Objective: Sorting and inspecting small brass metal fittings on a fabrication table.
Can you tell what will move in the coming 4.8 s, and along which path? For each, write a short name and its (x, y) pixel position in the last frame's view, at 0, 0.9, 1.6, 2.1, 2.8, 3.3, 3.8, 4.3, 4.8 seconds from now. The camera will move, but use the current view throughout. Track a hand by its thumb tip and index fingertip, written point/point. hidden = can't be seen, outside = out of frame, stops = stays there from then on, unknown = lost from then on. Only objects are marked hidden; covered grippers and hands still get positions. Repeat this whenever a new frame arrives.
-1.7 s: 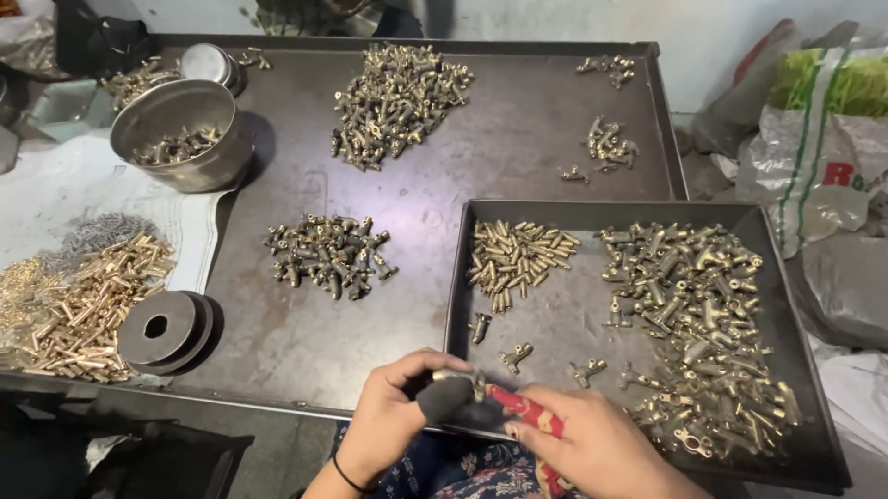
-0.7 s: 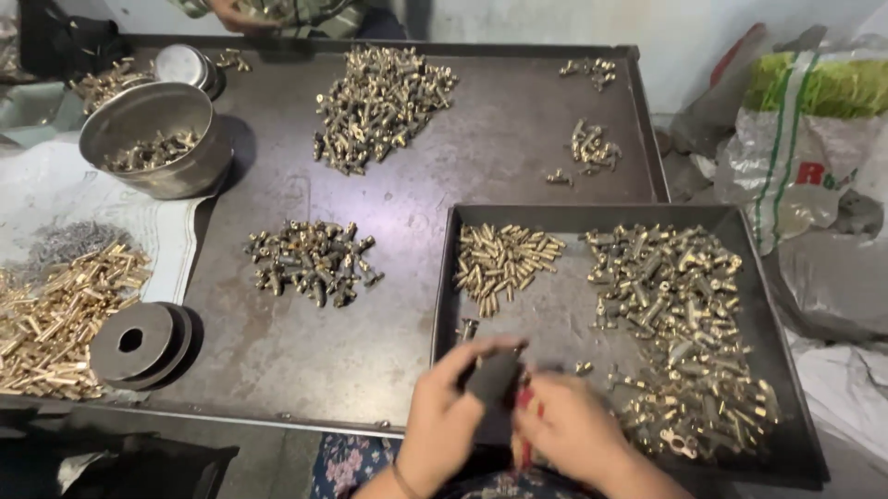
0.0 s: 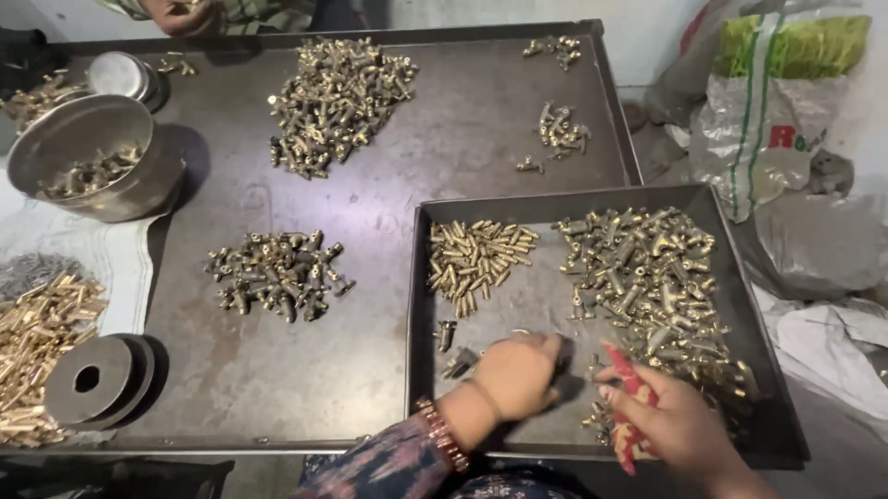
red-handled pliers: (629, 395) (501, 431) (510, 431) (651, 397) (579, 412) (498, 421) (510, 429) (611, 410) (660, 413)
left hand: (566, 382)/(561, 353) (494, 326)/(512, 337) (481, 382)/(494, 360) (477, 382)/(490, 346) (537, 344)/(556, 323) (509, 341)/(535, 347) (493, 374)/(518, 351) (417, 390)/(418, 362) (576, 352)/(576, 333)
right hand: (611, 396)/(600, 381) (498, 440)/(498, 448) (490, 431)/(504, 445) (629, 385)/(619, 379) (561, 432)/(555, 419) (510, 417)/(512, 392) (501, 420)/(513, 430) (587, 411)/(581, 396) (635, 404)/(633, 390)

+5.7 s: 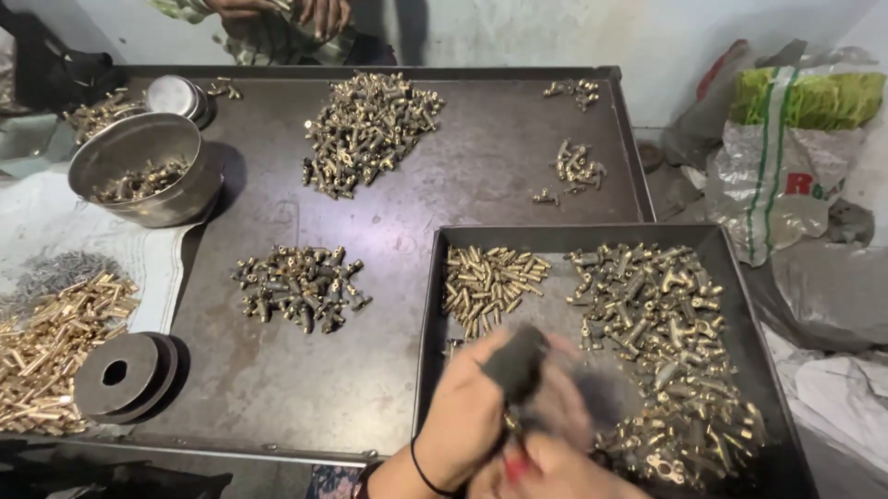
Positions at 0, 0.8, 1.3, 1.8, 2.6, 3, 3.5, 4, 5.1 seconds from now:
red-handled pliers: (516, 457) (599, 428) (603, 426) (593, 423) (518, 432) (503, 340) (504, 334) (523, 378) (521, 325)
left hand: (519, 332)/(557, 341) (458, 414)/(474, 389) (519, 322)/(517, 310) (520, 326)/(519, 322) (478, 417)/(478, 425) (432, 367)/(441, 339) (449, 368)/(459, 343) (472, 403)/(483, 371) (458, 344)/(468, 310)
right hand: (509, 425)/(516, 378) (575, 432)/(563, 421) (580, 430)/(575, 417) (573, 421)/(570, 407) (515, 439)/(509, 420) (505, 347)/(496, 330) (491, 332)/(500, 327) (507, 372)/(513, 382) (509, 318)/(507, 324)

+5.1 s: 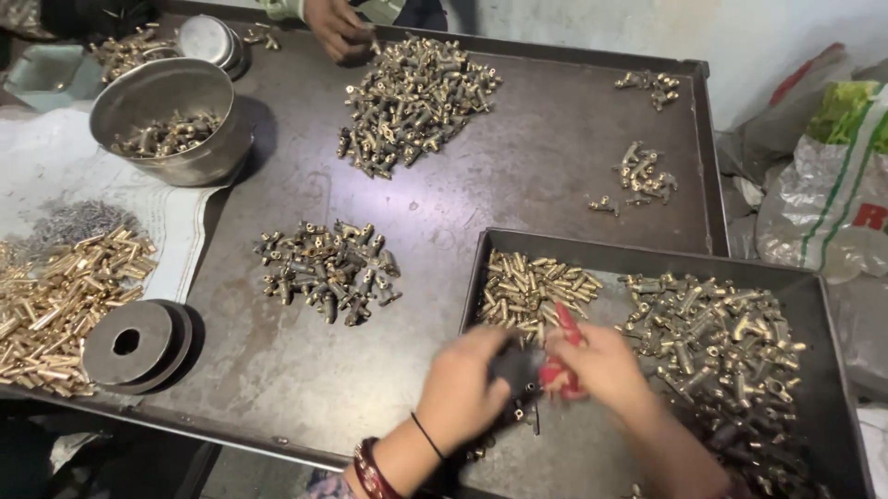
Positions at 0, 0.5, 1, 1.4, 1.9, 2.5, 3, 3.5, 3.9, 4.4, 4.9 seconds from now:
red-handled pliers: (563, 352) (576, 427) (522, 450) (477, 362) (489, 342) (531, 418) (489, 439) (538, 462) (519, 463) (548, 307) (552, 350)
brass tap fitting with T-handle: (484, 368) (484, 368) (484, 368) (477, 363) (469, 358) hidden hidden hidden hidden hidden hidden
left hand: (500, 375)/(516, 338) (500, 427)/(521, 398) (485, 431)/(490, 441) (415, 379)/(426, 343) (417, 374)/(434, 337) (474, 409)/(483, 388) (442, 398)/(459, 378) (474, 437)/(494, 420) (481, 467)/(500, 415) (365, 277)/(372, 238) (458, 343)/(467, 298)
right hand: (551, 343)/(547, 348) (567, 412)/(555, 406) (516, 455)/(513, 423) (472, 372)/(469, 347) (481, 350)/(483, 338) (523, 415)/(521, 395) (501, 454)/(505, 427) (529, 468)/(525, 426) (515, 467)/(518, 423) (548, 311)/(552, 302) (543, 343)/(540, 335)

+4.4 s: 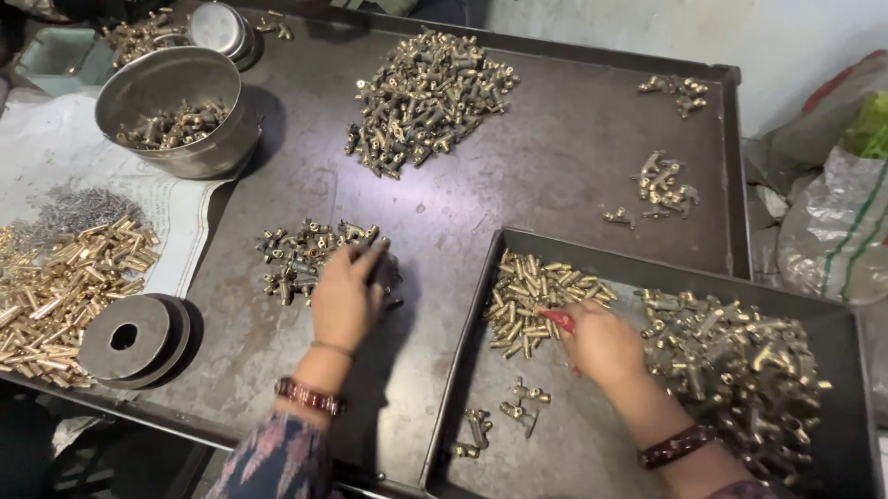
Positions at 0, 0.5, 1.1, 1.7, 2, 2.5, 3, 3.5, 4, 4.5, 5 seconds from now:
red-handled pliers: (561, 323) (563, 370) outside (536, 386) (555, 416) (540, 441) (553, 332) (566, 368) (594, 444) (543, 475) (554, 402)
brass tap fitting with T-handle: (529, 392) (529, 392) (529, 392) (519, 394) (515, 395) (506, 414) hidden hidden hidden hidden hidden
left hand: (373, 284)/(382, 244) (466, 361)/(478, 314) (491, 476)/(501, 483) (456, 406)/(471, 376) (470, 416)/(485, 391) (490, 448)/(497, 395) (334, 270)/(341, 236) (498, 396)/(507, 344) (512, 431)/(522, 424) (500, 451)/(508, 456) (452, 400)/(462, 412)
right hand: (560, 328)/(564, 318) (554, 363)/(551, 354) (521, 498)/(524, 475) (544, 397)/(540, 376) (546, 420)/(539, 387) (528, 439)/(517, 415) (559, 339)/(564, 323) (561, 349)/(555, 356) (586, 434)/(581, 413) (532, 476)/(534, 448) (550, 397)/(540, 381)

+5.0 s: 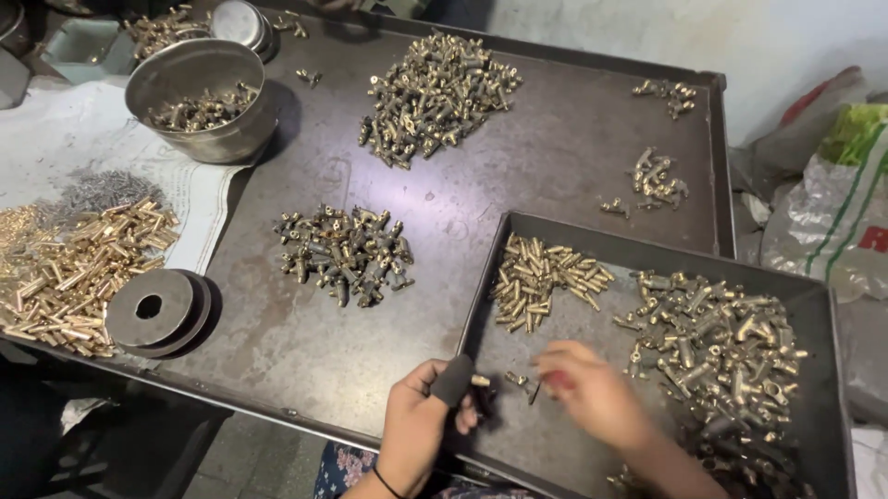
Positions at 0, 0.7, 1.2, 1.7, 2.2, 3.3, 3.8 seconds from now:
red-handled pliers: (555, 380) (558, 395) (549, 320) (564, 350) (550, 430) (495, 367) (523, 371)
brass tap fitting with T-handle: (482, 393) (482, 393) (482, 393) hidden hidden (484, 348) (482, 364)
left hand: (459, 371)/(468, 384) (489, 425)/(501, 396) (395, 289)/(398, 274) (485, 344)/(492, 313) (508, 406)/(516, 405) (437, 383)/(454, 348) (440, 400)/(453, 367)
right hand: (552, 374)/(542, 360) (538, 388)/(538, 390) (540, 326)/(537, 305) (556, 343)/(554, 340) (537, 411)/(542, 391) (489, 371)/(494, 336) (500, 350)/(497, 355)

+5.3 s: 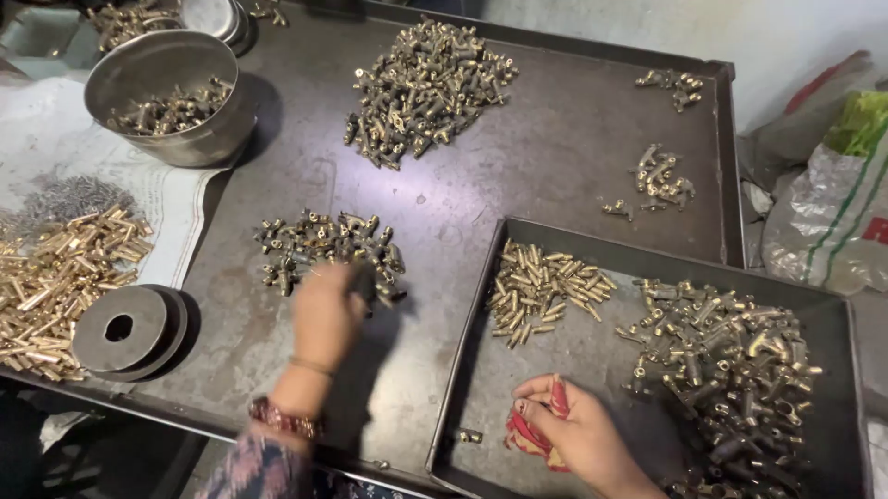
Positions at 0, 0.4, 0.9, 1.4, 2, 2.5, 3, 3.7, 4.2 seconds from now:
red-handled pliers: (538, 421) (583, 457) outside outside (553, 484) (493, 436) (519, 430) outside outside
brass tap fitting with T-handle: (469, 437) (469, 437) (469, 437) (469, 437) (469, 437) (469, 437) (480, 408) hidden hidden
left hand: (352, 295)/(356, 271) (340, 254)/(331, 228) (546, 333)/(543, 331) (542, 344)/(543, 318) (518, 453)/(523, 457) (404, 367)/(412, 356) (448, 434)/(466, 408) (343, 275)/(347, 245) (617, 385)/(629, 374)
right hand: (528, 408)/(520, 395) (567, 441)/(560, 431) outside (605, 477)/(594, 458) (535, 482)/(546, 457) (484, 438)/(473, 417) (498, 437)/(497, 412) outside/(565, 473) outside/(600, 478)

